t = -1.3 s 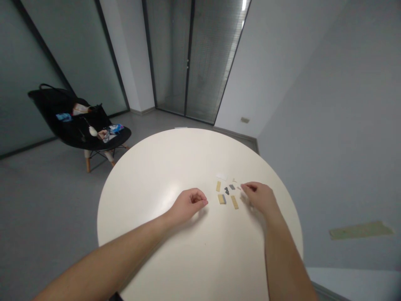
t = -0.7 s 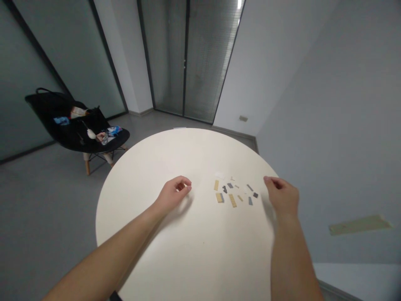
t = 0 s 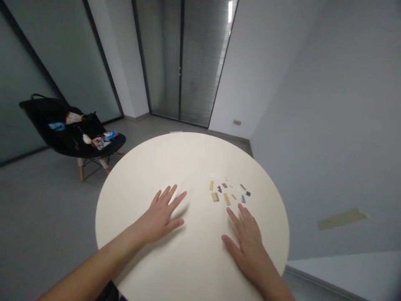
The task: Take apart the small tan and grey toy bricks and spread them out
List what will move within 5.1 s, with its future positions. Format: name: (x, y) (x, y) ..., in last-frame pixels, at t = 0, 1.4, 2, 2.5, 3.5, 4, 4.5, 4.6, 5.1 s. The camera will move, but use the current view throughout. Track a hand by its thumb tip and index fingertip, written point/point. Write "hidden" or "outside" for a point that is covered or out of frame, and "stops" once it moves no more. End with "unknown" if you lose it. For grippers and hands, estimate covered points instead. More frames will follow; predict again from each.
pile of small tan and grey toy bricks: (227, 191) (227, 191) (227, 191) (227, 191) (213, 185) (195, 195) (200, 197) stops
right hand: (227, 234)/(229, 210) (218, 240)/(220, 216) (219, 240)/(220, 216) (240, 214)/(248, 198) (208, 189)/(212, 173) (196, 190)/(202, 167) (202, 182)/(199, 181) (203, 183)/(203, 184) (212, 197)/(210, 194)

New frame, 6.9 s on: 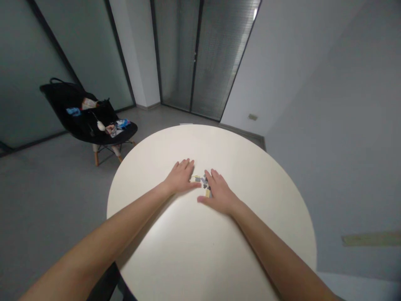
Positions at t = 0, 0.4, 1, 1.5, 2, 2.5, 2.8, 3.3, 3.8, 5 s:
pile of small tan and grey toy bricks: (202, 183) (184, 179) (193, 173) (176, 167) (169, 167) (171, 166) (168, 166) (182, 161) (177, 161) (176, 159)
left hand: (201, 184)/(194, 161) (190, 193)/(184, 162) (199, 177)/(197, 167) (180, 168)/(180, 162) (167, 161)/(169, 152) (171, 163)/(171, 161) (169, 173)/(173, 159) (184, 159)/(184, 156) (183, 169)/(184, 157) (180, 171)/(182, 160)
right hand: (199, 200)/(206, 172) (182, 165)/(185, 154) (225, 164)/(232, 158) (229, 171)/(235, 165) stops

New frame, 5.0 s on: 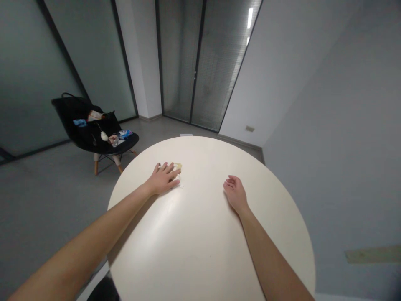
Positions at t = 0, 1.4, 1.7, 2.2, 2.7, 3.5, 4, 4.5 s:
pile of small tan and grey toy bricks: (174, 170) (181, 173) (178, 167) (182, 167) (182, 171) (172, 180) stops
left hand: (178, 182)/(180, 171) (186, 181)/(187, 172) (183, 172)/(183, 168) (187, 172)/(183, 174) (184, 178)/(185, 177) (182, 192)/(183, 177) (184, 244)/(186, 214) (183, 244)/(186, 215)
right hand: (224, 183)/(229, 177) (224, 183)/(229, 178) (225, 183)/(229, 177) (225, 183)/(229, 177) (225, 183)/(229, 177) (227, 190)/(232, 178) (226, 254)/(225, 228) (225, 255)/(224, 229)

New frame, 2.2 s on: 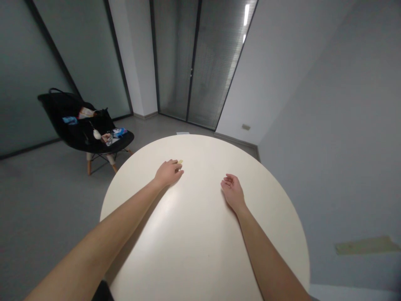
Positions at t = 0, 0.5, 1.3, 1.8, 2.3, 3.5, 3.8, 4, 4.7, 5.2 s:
pile of small tan and grey toy bricks: (179, 166) (179, 170) (169, 180) (169, 180) (169, 180) (169, 180) (169, 180) (169, 180) (173, 180) (176, 185)
left hand: (184, 171)/(180, 173) (181, 177)/(182, 176) (179, 192)/(180, 177) (182, 245)/(184, 214) (181, 244)/(184, 215) (175, 227)/(177, 224) (163, 202)/(166, 198) (160, 178)/(162, 172) (177, 175)/(181, 171) (181, 176)/(186, 176)
right hand: (222, 182)/(226, 176) (222, 182)/(227, 176) (225, 189)/(230, 177) (224, 253)/(223, 227) (223, 254)/(222, 228) (232, 249)/(230, 237) (246, 244)/(243, 241) (254, 241)/(249, 240) (280, 240)/(271, 235) (280, 240)/(270, 235)

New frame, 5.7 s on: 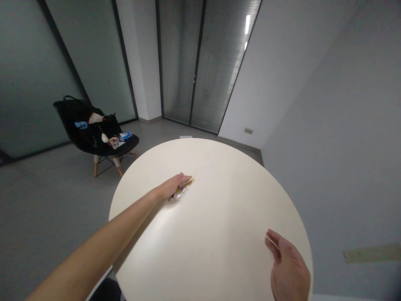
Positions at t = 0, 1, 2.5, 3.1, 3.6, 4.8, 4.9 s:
pile of small tan and grey toy bricks: (181, 190) (184, 194) (187, 197) (188, 198) (191, 201) (202, 213) (203, 214)
left hand: (183, 175)/(191, 179) (167, 165)/(182, 165) (157, 171)/(171, 167) (166, 174)/(179, 172) (172, 176)/(184, 174) (184, 183)/(194, 179) (185, 183)/(195, 180)
right hand: (281, 240)/(272, 236) (265, 214)/(256, 213) (194, 169)/(189, 174) (194, 172)/(190, 177) (197, 176)/(192, 180) (211, 187)/(204, 191) (213, 188)/(205, 193)

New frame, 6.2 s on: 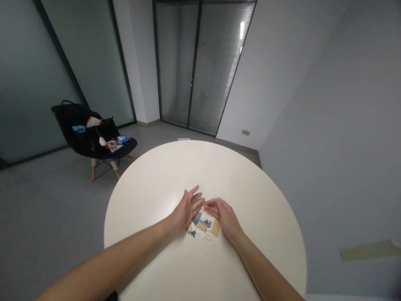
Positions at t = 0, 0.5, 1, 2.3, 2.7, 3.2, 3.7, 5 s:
left hand: (185, 189)/(198, 186) (194, 192)/(195, 193) (192, 204)/(196, 196) (192, 207)/(194, 193) (192, 206)/(194, 193) (192, 206)/(194, 194) (191, 205)/(193, 196) (202, 209)/(206, 210)
right hand: (217, 198)/(210, 204) (225, 198)/(221, 202) (226, 208)/(223, 206) (221, 214)/(223, 200) unknown

